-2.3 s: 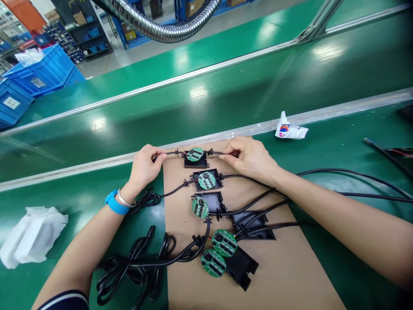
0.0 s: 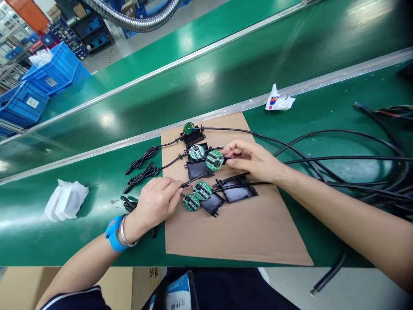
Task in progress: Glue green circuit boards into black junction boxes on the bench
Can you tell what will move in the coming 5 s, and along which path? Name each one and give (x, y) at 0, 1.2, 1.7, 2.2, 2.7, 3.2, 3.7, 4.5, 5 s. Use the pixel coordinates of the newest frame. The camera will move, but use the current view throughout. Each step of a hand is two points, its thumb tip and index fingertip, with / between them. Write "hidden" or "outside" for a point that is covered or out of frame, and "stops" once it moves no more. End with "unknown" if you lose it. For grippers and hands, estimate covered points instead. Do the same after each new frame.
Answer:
round green circuit board with cables: (215, 160) (202, 166) (203, 168) (202, 167) (195, 163) stops
round green circuit board with cables: (202, 191) (202, 191) (202, 191) (202, 191) (206, 195) (239, 199) (223, 194) (211, 186) (210, 185)
round green circuit board with cables: (191, 202) (191, 202) (191, 202) (191, 202) (197, 206) (219, 232) (219, 238) (219, 238) (216, 224)
black junction box: (212, 202) (212, 202) (212, 202) (212, 202) (212, 202) (212, 202) (205, 211) stops
black junction box: (236, 189) (236, 189) (236, 189) (236, 189) (236, 189) (236, 189) (216, 181) (206, 186) (205, 185)
left hand: (180, 190)/(182, 185) (168, 175)/(166, 175) (158, 216)/(157, 209) (134, 178)/(137, 174) (186, 208)/(191, 209) (213, 247)/(213, 243) (203, 222)/(201, 219) (173, 195)/(173, 198) (178, 219)/(179, 218)
right hand: (224, 163)/(224, 157) (216, 167)/(220, 172) (218, 169)/(220, 171) (217, 168)/(216, 170) (210, 185)/(212, 188) (233, 202)/(239, 201) (240, 193)/(222, 192) (224, 184)/(221, 182) (248, 221)/(247, 229)

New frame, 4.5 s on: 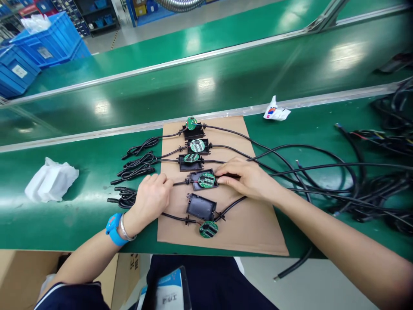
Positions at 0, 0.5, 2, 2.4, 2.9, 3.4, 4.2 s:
white glue tube: (276, 112) (276, 112) (272, 110) (249, 116) (200, 131) (197, 130) (205, 130)
round green circuit board with cables: (208, 229) (208, 216) (202, 205) stops
left hand: (168, 186)/(168, 188) (172, 209)/(173, 208) (181, 169)/(191, 162) (212, 141)/(213, 134) (199, 125)/(196, 135) (198, 129)/(196, 138) (206, 134)/(208, 146)
right hand: (220, 179)/(217, 177) (238, 214)/(236, 221) (264, 117)/(278, 114) (252, 111)/(252, 109) (195, 122)/(208, 132) (195, 138)/(208, 136) (203, 128)/(204, 130)

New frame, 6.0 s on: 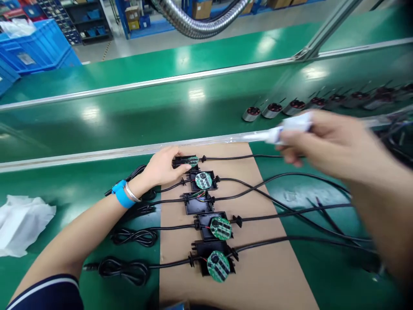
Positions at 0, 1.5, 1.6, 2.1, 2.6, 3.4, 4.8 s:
white glue tube: (284, 132) (186, 153) (185, 153) (193, 149) (196, 144) (194, 143) (226, 181)
left hand: (187, 167)/(184, 159) (195, 173)/(187, 160) (196, 173)/(188, 159) (195, 172)/(189, 158) (195, 172)/(189, 158) (193, 172)/(188, 157) (197, 220)/(207, 219)
right hand: (279, 137)/(284, 138) (186, 157)/(193, 155) (185, 157)/(192, 155) (191, 155)/(202, 152) (195, 150)/(205, 145) (194, 147)/(204, 144) (222, 183)/(224, 185)

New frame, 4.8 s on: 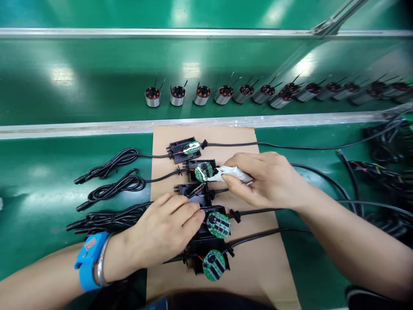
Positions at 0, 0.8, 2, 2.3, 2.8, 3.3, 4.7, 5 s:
white glue tube: (231, 174) (243, 159) (317, 174) (340, 176) (237, 161) (262, 197) (226, 216) (236, 212)
round green circuit board with cables: (197, 190) (196, 190) (218, 209) (220, 204) (196, 197) (207, 197) stops
left hand: (194, 221)/(204, 217) (178, 203)/(179, 193) (174, 211)/(163, 234) (159, 206)/(171, 203) (158, 198)/(144, 205) (185, 217)/(193, 195) (182, 210)/(191, 195) (183, 210)/(191, 194)
right hand: (226, 176)/(228, 178) (237, 162)/(243, 165) (287, 173)/(308, 166) (307, 176)/(351, 173) (236, 166)/(237, 158) (254, 199)/(249, 187) (227, 216)/(229, 221) (233, 211)/(238, 220)

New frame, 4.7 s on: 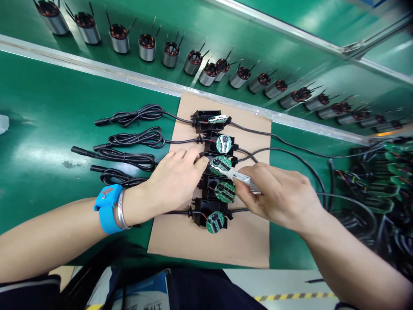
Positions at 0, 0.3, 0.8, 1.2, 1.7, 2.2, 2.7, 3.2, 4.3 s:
white glue tube: (240, 177) (250, 175) (246, 165) (261, 188) (256, 190) (273, 190) (260, 181) (260, 243) (264, 243)
left hand: (194, 172)/(203, 161) (194, 172)/(204, 160) (194, 173)/(204, 161) (204, 223)/(213, 211) (198, 236)/(215, 224) (203, 231)/(215, 224) (201, 223)/(209, 221) (207, 227)/(222, 204) (207, 226)/(221, 202)
right hand: (241, 178)/(242, 181) (247, 175)/(251, 181) (243, 166)/(244, 170) (248, 187)/(251, 188) (243, 189)/(242, 188) (258, 190)/(260, 190) (250, 181)/(254, 183) (246, 229)/(244, 231) (251, 231)/(248, 232)

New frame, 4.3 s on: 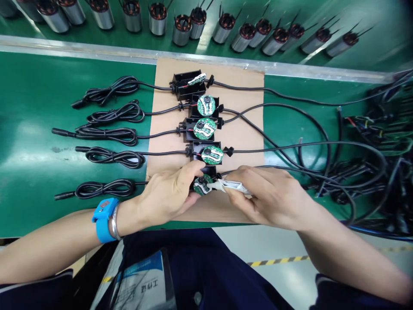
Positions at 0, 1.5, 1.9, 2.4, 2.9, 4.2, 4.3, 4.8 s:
white glue tube: (230, 185) (311, 72) (338, 75) stops
round green circuit board with cables: (203, 184) (203, 185) (200, 184) (215, 178) (204, 177) stops
left hand: (194, 191)/(203, 165) (179, 178)/(188, 156) (165, 180)/(174, 175) (179, 186)/(181, 184) (187, 178)/(189, 175) (197, 188)/(197, 180) (200, 188)/(199, 184) (194, 189)/(206, 184)
right hand: (230, 184)/(228, 187) (350, 23)/(328, 36) (242, 163)/(236, 160) (252, 195)/(236, 195) (228, 193)/(206, 184) (225, 195)/(217, 186) (227, 192)/(228, 193) (224, 179)/(223, 188)

